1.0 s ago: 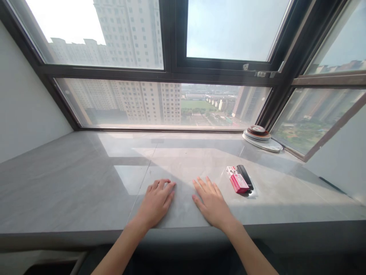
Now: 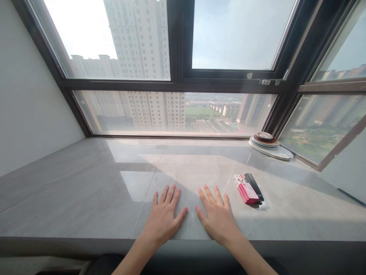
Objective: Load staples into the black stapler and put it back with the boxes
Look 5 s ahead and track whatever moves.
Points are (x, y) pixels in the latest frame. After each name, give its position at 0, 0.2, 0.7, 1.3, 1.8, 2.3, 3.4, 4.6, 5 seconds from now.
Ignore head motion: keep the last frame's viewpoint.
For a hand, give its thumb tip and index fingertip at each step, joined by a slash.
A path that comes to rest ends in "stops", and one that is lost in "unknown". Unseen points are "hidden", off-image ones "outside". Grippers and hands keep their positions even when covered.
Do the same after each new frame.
black stapler: (254, 187) (254, 187) (254, 187) (254, 187) (254, 187) (254, 187) (254, 187) (194, 191) (208, 194)
pink staple box: (248, 192) (248, 192) (248, 192) (248, 192) (248, 192) (248, 192) (248, 192) (180, 193) (169, 189)
pink staple box: (247, 196) (247, 196) (247, 196) (247, 196) (247, 196) (247, 196) (247, 196) (193, 192) (173, 191)
small white printed box: (239, 180) (239, 180) (239, 180) (239, 180) (239, 180) (239, 180) (239, 180) (183, 181) (183, 183)

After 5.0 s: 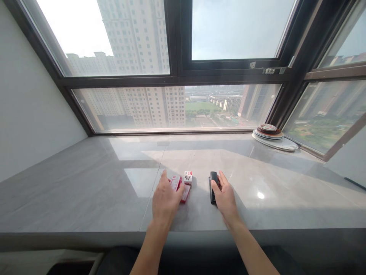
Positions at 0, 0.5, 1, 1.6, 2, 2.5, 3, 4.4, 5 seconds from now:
black stapler: (214, 187) (214, 187) (212, 187) (193, 192) (200, 191) (206, 190) stops
pink staple box: (174, 183) (153, 187) (147, 200) stops
pink staple box: (179, 185) (163, 181) stops
pink staple box: (185, 193) (185, 193) (187, 186) (198, 211) (198, 211) (195, 208) (199, 208) (192, 207) (194, 207)
small white printed box: (188, 177) (188, 177) (189, 171) stops
left hand: (179, 183)/(166, 170) (158, 186)/(152, 179) (192, 189)/(188, 178) (196, 222)/(197, 200) (193, 217)/(195, 204) (191, 218)/(194, 205) (185, 219)/(186, 200) (183, 201)/(182, 213) (194, 203)/(193, 194)
right hand: (214, 181)/(221, 171) (214, 181)/(220, 171) (208, 183)/(216, 172) (190, 195)/(187, 186) (217, 173)/(212, 174) (203, 198)/(206, 211) (208, 197)/(212, 200) (204, 204)/(207, 213) (220, 186)/(217, 182)

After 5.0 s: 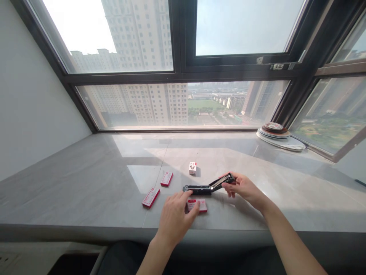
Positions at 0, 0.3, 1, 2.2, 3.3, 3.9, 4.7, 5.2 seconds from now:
black stapler: (208, 188) (195, 186) (195, 186) (212, 193) (174, 184) (148, 179) stops
pink staple box: (150, 197) (150, 197) (157, 198) hidden hidden hidden (131, 187) (131, 187)
pink staple box: (166, 179) (166, 179) (166, 179) (179, 176) hidden hidden hidden hidden
small white printed box: (193, 167) (193, 167) (193, 167) (193, 167) (167, 177) (144, 174) stops
left hand: (197, 202)/(196, 193) (200, 205)/(196, 196) (165, 197)/(161, 198) (185, 185)/(180, 168) (166, 186)/(170, 177) (142, 179)/(148, 172) (193, 196)/(191, 180) (192, 195)/(189, 180)
right hand: (224, 186)/(220, 181) (193, 189)/(198, 183) (193, 188)/(198, 184) (210, 190)/(208, 184) (172, 185)/(169, 182) (150, 182)/(151, 185) (197, 196)/(199, 181) unknown

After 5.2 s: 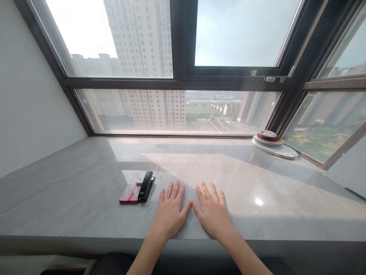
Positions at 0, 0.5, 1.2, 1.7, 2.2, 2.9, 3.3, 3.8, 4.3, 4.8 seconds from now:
black stapler: (146, 186) (146, 186) (146, 186) (146, 186) (146, 186) (146, 186) (146, 186) (146, 186) (145, 185) (176, 181)

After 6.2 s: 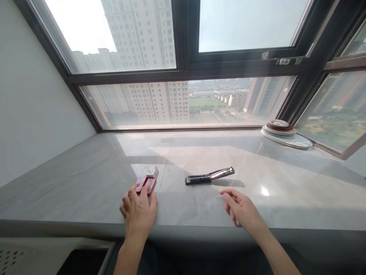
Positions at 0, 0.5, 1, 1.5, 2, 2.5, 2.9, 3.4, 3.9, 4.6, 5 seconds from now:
black stapler: (209, 177) (209, 177) (209, 177) (209, 177) (209, 177) (209, 177) (206, 180) (206, 180) (209, 181) (196, 181) (209, 178)
pink staple box: (150, 186) (204, 200) (213, 198) (202, 198) (214, 196) (208, 200) stops
strip of staples: hidden hidden (207, 200) (204, 197) (217, 197) (207, 201) (195, 182) (196, 182) hidden hidden hidden
left hand: (151, 194)/(149, 187) (203, 207)/(203, 197) (204, 204)/(203, 192) (202, 204)/(205, 188) (204, 202)/(203, 189) (191, 187)/(193, 185) (196, 190)/(194, 183) (196, 189)/(194, 183) (195, 189)/(194, 183) (196, 189)/(195, 180) (191, 195)/(208, 190)
right hand: (224, 193)/(220, 194) (212, 196)/(213, 205) (222, 193)/(229, 203) (210, 195)/(210, 198) (224, 199)/(221, 192) (209, 201)/(206, 193) (202, 184)/(201, 184) (199, 182)/(198, 178) (218, 184)/(220, 188) (197, 183)/(197, 179) (204, 172)/(209, 172)

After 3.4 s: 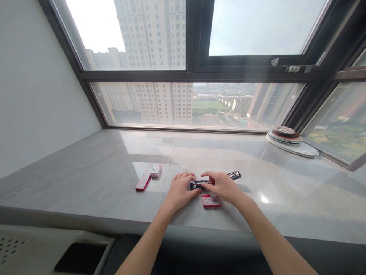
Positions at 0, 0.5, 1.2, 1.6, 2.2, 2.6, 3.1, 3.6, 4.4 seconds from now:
black stapler: (212, 181) (215, 182) (202, 182) (215, 180) (219, 183) (218, 190) stops
pink staple box: (143, 182) (143, 182) (143, 182) (143, 182) (143, 182) (143, 182) (143, 182) (157, 194) (209, 196)
pink staple box: (211, 201) (211, 201) (211, 201) (211, 201) (194, 197) (205, 196) (208, 196) (208, 196) (210, 204)
left hand: (201, 190)/(199, 183) (200, 190)/(199, 183) (200, 190)/(200, 181) (196, 195)/(214, 192) (202, 205)/(192, 192) (212, 207)/(204, 190) (208, 194)/(204, 180) (162, 196)/(158, 186) (221, 216)/(217, 187)
right hand: (204, 183)/(203, 179) (224, 186)/(224, 190) (203, 183)/(202, 180) (210, 174)/(214, 174) (219, 176)/(218, 179) (217, 183)/(215, 189) (217, 182)/(215, 180) (217, 182)/(215, 181) (216, 183)/(215, 183)

